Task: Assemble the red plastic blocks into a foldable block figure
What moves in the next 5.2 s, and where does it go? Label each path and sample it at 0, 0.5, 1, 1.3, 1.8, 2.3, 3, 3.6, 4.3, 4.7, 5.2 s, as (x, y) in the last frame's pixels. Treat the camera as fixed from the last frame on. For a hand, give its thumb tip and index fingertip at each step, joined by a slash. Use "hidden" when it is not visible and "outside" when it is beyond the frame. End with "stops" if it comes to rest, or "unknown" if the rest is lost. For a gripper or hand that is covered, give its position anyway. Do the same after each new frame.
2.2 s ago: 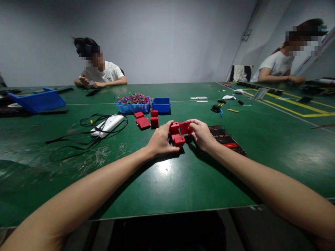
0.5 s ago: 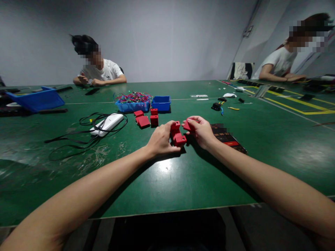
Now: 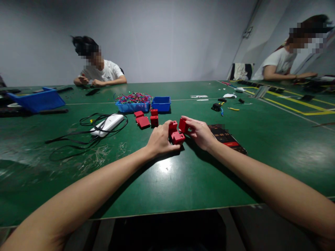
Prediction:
right hand: (185, 122)/(183, 118) (186, 118)/(185, 118) (185, 118)/(183, 120) (183, 120)/(184, 119) (179, 125)/(179, 123) (179, 126)/(177, 121) (177, 131)/(174, 121) (179, 127)/(178, 117) (185, 116)/(186, 121) (181, 119)/(184, 124) (187, 115)/(183, 126)

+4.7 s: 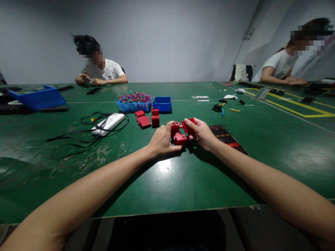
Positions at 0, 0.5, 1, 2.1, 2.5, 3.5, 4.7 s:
flat red block: (188, 126) (186, 128) (185, 128) (184, 129) stops
left hand: (182, 146)/(177, 124) (182, 145)/(177, 127) (181, 144)/(178, 133) stops
right hand: (184, 119)/(186, 124) (190, 115)/(185, 126) (187, 117)/(182, 125) (186, 118)/(181, 130) (184, 120)/(182, 130) (185, 122)/(182, 130) (181, 124)/(183, 132)

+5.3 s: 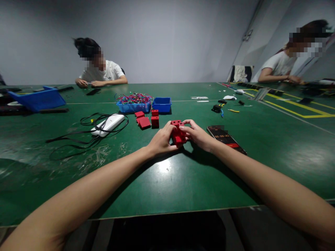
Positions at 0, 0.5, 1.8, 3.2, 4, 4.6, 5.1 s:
left hand: (181, 146)/(180, 133) (183, 147)/(180, 129) (183, 148)/(179, 125) stops
right hand: (179, 126)/(180, 124) (180, 149)/(176, 119) (179, 148)/(176, 123) stops

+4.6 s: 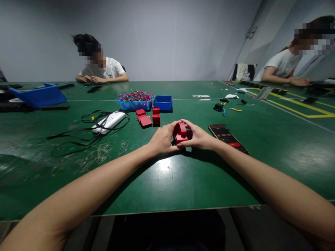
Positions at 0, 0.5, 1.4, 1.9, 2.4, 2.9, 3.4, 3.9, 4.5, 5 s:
left hand: (183, 146)/(180, 122) (183, 146)/(180, 122) (184, 147)/(181, 122) (185, 148)/(184, 122) (182, 133)/(178, 123) (184, 134)/(180, 121) (186, 136)/(180, 121) (184, 133)/(180, 121) stops
right hand: (179, 147)/(177, 121) (178, 147)/(178, 121) (181, 136)/(177, 120) (180, 135)/(178, 121) (179, 142)/(175, 121) stops

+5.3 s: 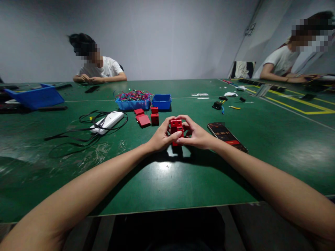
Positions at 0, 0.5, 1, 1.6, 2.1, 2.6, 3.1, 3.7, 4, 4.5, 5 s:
red block assembly: (175, 130) (176, 130) (176, 130) (176, 130) (176, 131) (177, 131) (176, 134) (176, 134) (174, 135) stops
flat red block: (180, 130) (180, 130) (181, 131) (181, 131) (181, 131) (183, 132) (182, 132) (181, 132) (180, 133) stops
flat red block: (143, 121) (143, 121) (143, 121) (143, 121) (143, 121) (143, 121) (144, 120) (167, 131) (165, 128) (171, 122) (173, 122)
left hand: (181, 133)/(178, 119) (181, 134)/(178, 119) (182, 134)/(178, 119) (181, 136)/(179, 119) (181, 130)/(178, 122) (182, 129)/(176, 122) (153, 120)/(151, 110) (168, 133)/(163, 131) (167, 131)/(166, 122) (170, 115)/(171, 128) (180, 135)/(173, 116)
right hand: (176, 142)/(175, 120) (176, 143)/(176, 120) (177, 142)/(176, 120) (178, 144)/(176, 119) (177, 140)/(175, 121) (177, 147)/(174, 120) (176, 150)/(173, 120) (176, 150)/(173, 119) (176, 152)/(172, 120) (178, 159)/(169, 123) (174, 154)/(170, 126)

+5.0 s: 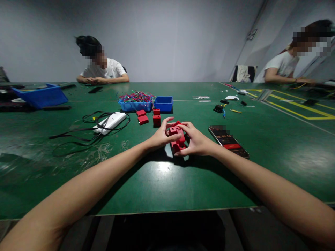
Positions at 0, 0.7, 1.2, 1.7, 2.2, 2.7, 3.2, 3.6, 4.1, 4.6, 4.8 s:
red block assembly: (176, 139) (172, 134) (175, 134) (174, 135) (175, 134) (176, 135) (176, 135) (175, 132) (176, 133) stops
flat red block: (181, 137) (176, 128) (179, 130) (178, 129) (180, 130) (180, 130) (180, 130) hidden hidden hidden hidden
flat red block: (175, 124) (184, 124) (187, 125) (193, 126) (191, 131) (189, 126) (189, 125) (180, 133) (182, 136) stops
left hand: (182, 137)/(175, 119) (183, 134)/(171, 125) (184, 139)/(176, 124) (184, 136)/(174, 124) (185, 138)/(177, 125) (185, 138)/(177, 125) (184, 138)/(177, 125) (184, 142)/(178, 123) (183, 142)/(180, 123) (185, 143)/(179, 122) (185, 144)/(179, 122)
right hand: (176, 156)/(172, 129) (186, 123)/(186, 120) (183, 128)/(185, 121) (194, 113)/(192, 127) (184, 122)/(189, 127) (186, 119)/(184, 127) (183, 124)/(184, 118) (178, 141)/(174, 125) (174, 142)/(171, 127) (174, 146)/(172, 127) (174, 146)/(172, 127)

